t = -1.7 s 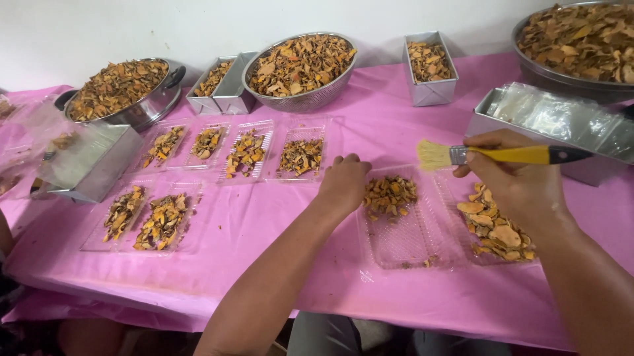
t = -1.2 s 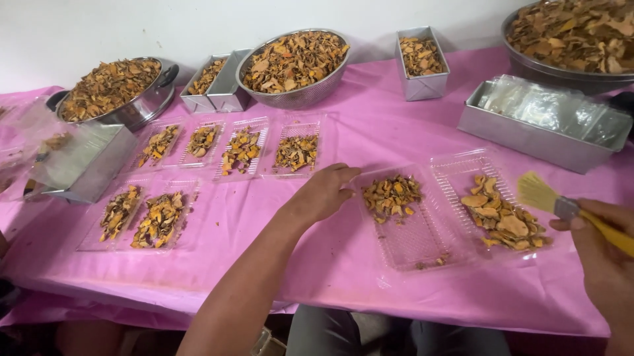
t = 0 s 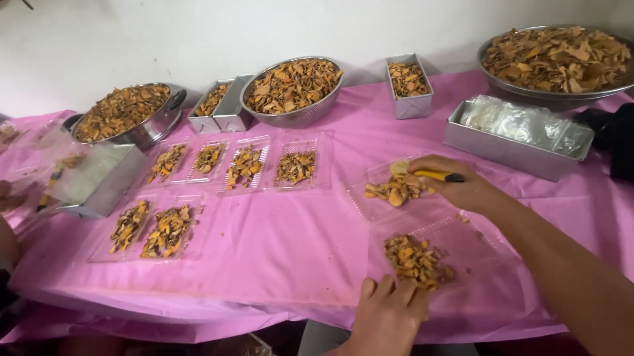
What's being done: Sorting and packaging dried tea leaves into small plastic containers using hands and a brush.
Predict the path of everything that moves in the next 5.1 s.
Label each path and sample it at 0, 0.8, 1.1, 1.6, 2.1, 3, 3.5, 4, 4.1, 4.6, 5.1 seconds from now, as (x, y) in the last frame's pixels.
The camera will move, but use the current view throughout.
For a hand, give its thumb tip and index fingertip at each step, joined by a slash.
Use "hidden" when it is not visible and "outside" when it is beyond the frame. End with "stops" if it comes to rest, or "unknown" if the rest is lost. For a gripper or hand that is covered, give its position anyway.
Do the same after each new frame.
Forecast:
yellow-handled paintbrush: (428, 173) (464, 200) (451, 191) (457, 183) (471, 224) stops
open clear plastic clamshell container: (414, 224) (405, 229) (403, 232) (397, 222) (415, 219) stops
small clear plastic bag: hidden hidden hidden hidden hidden (506, 121) (501, 114) (499, 116) (492, 103) (402, 169) (407, 160)
bunch of small dried leaf pieces: (418, 261) (432, 263) (439, 262) (435, 248) stops
large dried leaf piece: hidden hidden hidden (358, 227) (358, 227) (359, 228) (360, 227) (366, 198) hidden hidden hidden
left hand: (425, 304)/(418, 300) (478, 345)/(470, 290) (449, 308)/(432, 266) (392, 275)/(406, 259) (404, 290)/(409, 254) (353, 238)/(350, 239) (354, 224)/(361, 219) (376, 220)/(380, 201) (383, 215)/(382, 187) (417, 212)/(426, 140) (406, 192)/(405, 128)
right hand: (419, 180)/(409, 169) (469, 221)/(437, 197) (459, 217)/(424, 190) (459, 194)/(431, 176) (496, 152)/(480, 141) (528, 134)/(528, 133) (536, 126)/(536, 123) (543, 120)/(539, 119) (537, 111)/(532, 104) (432, 153)/(415, 124) (449, 172)/(423, 150)

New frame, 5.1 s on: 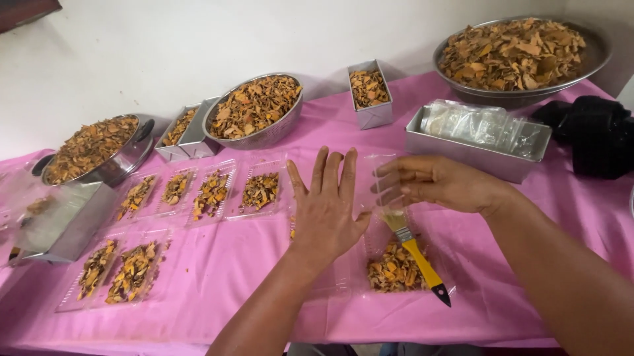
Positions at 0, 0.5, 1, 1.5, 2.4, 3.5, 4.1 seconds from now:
small clear plastic bag: (359, 183) (356, 190) (315, 193) (283, 223) (253, 233) (276, 226) (326, 191)
left hand: (364, 214)/(351, 151) (381, 225)/(367, 149) (366, 219)/(341, 149) (314, 233)/(313, 184) (301, 255)/(270, 197) (335, 252)/(308, 186) (363, 219)/(352, 160)
right hand: (401, 192)/(374, 171) (387, 194)/(374, 183) unknown

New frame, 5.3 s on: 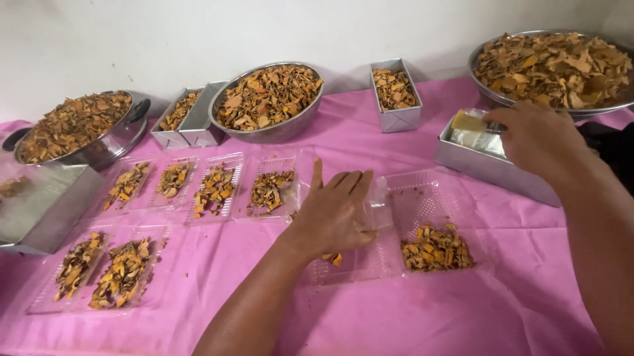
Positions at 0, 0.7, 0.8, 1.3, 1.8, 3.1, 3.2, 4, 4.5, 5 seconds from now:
small clear plastic bag: (342, 203) (340, 204) (339, 203) (342, 207) (339, 207) (357, 205) (359, 205) (330, 190) (327, 196) (327, 190)
bunch of small dried leaf pieces: (436, 249) (436, 249) (436, 249) (412, 251) (411, 237) (416, 242) (416, 242) (403, 238) (394, 240) (393, 240)
left hand: (380, 236)/(370, 172) (372, 238)/(371, 178) (371, 236)/(367, 177) (371, 241)/(368, 178) (373, 235)/(366, 176) (397, 228)/(372, 161) (399, 227)/(373, 159) (377, 199)/(349, 142) (374, 208)/(357, 155) (373, 216)/(354, 148)
right hand: (508, 134)/(485, 124) (429, 211)/(417, 198) (432, 242)/(410, 225) (414, 255)/(391, 237) (412, 220)/(403, 204) (410, 187)/(397, 180) (414, 185)/(398, 180) (393, 241)/(386, 211) (396, 246)/(387, 225) (394, 245)/(381, 226)

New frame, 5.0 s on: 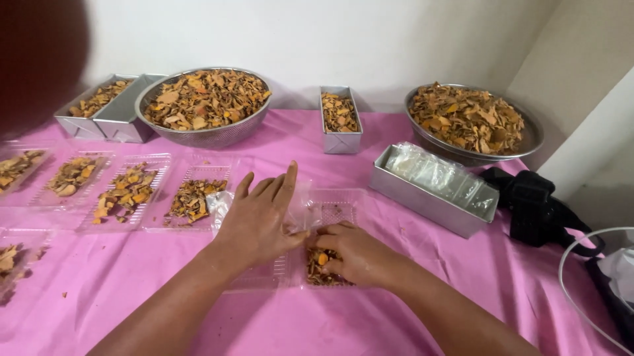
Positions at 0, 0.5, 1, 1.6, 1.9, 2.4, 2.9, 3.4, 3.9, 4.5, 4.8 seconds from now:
small clear plastic bag: (260, 208) (256, 210) (255, 217) (259, 217) (260, 218) (283, 227) (289, 217) (293, 209) (267, 195) (261, 210) (275, 219)
bunch of small dried leaf pieces: (323, 265) (324, 267) (327, 269) (337, 259) (339, 261) (339, 267) (339, 267) (339, 267) (325, 268) (334, 231) (333, 208)
left hand: (306, 239)/(294, 166) (304, 244)/(292, 165) (296, 249)/(294, 168) (292, 248)/(297, 172) (294, 248)/(298, 173) (310, 259)/(320, 184) (327, 238)/(290, 161) (322, 228)/(265, 147) (300, 213)/(259, 139) (304, 233)/(291, 160) (318, 242)/(304, 170)
right hand: (324, 271)/(313, 250) (322, 269)/(312, 250) (324, 269)/(308, 248) (334, 244)/(323, 235) (337, 242)/(330, 230) (320, 226)/(320, 211) (319, 186)/(317, 188) (322, 177)/(314, 170) (327, 280)/(313, 254) (337, 240)/(320, 222) (323, 220)/(320, 197)

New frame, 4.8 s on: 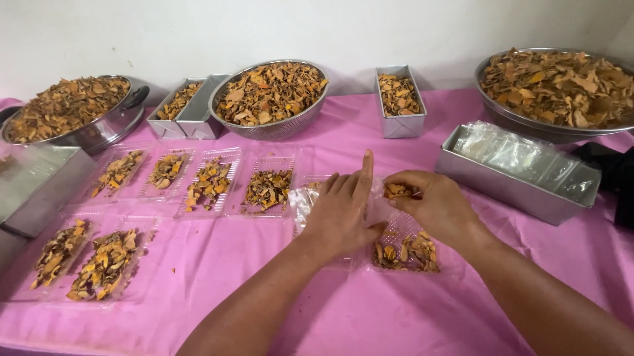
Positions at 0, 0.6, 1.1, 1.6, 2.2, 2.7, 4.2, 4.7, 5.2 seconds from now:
small clear plastic bag: (340, 203) (353, 202) (329, 169) (340, 181) (346, 201) (363, 197) (354, 191) (351, 183) (350, 185)
bunch of small dried leaf pieces: (398, 191) (381, 201) (398, 249) (408, 236) (398, 188) (403, 250) (403, 250) (390, 248) (390, 256)
left hand: (383, 225)/(367, 153) (392, 224)/(361, 149) (336, 173)/(289, 123) (366, 196)/(338, 132) (391, 224)/(371, 151) (395, 211)/(330, 129) (393, 216)/(345, 138) (370, 208)/(347, 138) (364, 205)/(350, 140)
right hand: (387, 203)/(383, 180) (395, 195)/(385, 176) (427, 261)/(406, 240) (418, 239)/(408, 234) (405, 185)/(399, 170) (396, 201)/(381, 181) (365, 179)/(360, 191) (388, 262)/(374, 224) (392, 266)/(379, 257)

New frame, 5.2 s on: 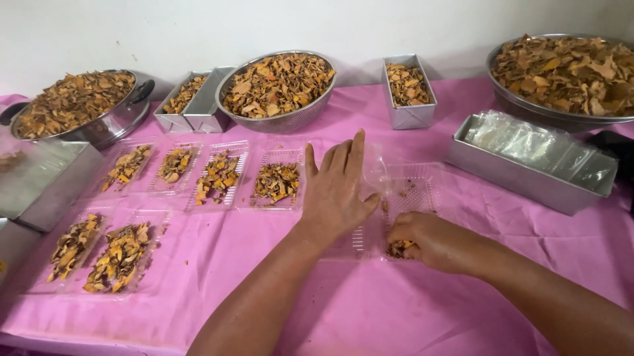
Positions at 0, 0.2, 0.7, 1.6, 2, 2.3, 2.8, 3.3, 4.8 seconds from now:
small clear plastic bag: (361, 176) (359, 175) (363, 178) (360, 167) (348, 160) (357, 171) (372, 180) (338, 147) (354, 168)
bunch of small dried leaf pieces: (400, 247) (400, 243) (408, 226) (421, 247) (417, 247) (412, 233) (386, 167) (403, 239) (393, 251)
left hand: (374, 197)/(360, 131) (372, 196)/(359, 132) (381, 200)/(362, 132) (388, 180)/(341, 119) (378, 174)/(325, 113) (371, 192)/(354, 128) (385, 204)/(367, 141) (354, 152)/(330, 119) (372, 184)/(348, 121)
right hand: (403, 257)/(389, 248) (403, 251)/(382, 238) (409, 237)/(392, 224) (434, 195)/(412, 175) (437, 250)/(422, 242) (421, 235)/(402, 229) (384, 169)/(382, 158) (396, 187)/(392, 173) (394, 260)/(381, 240)

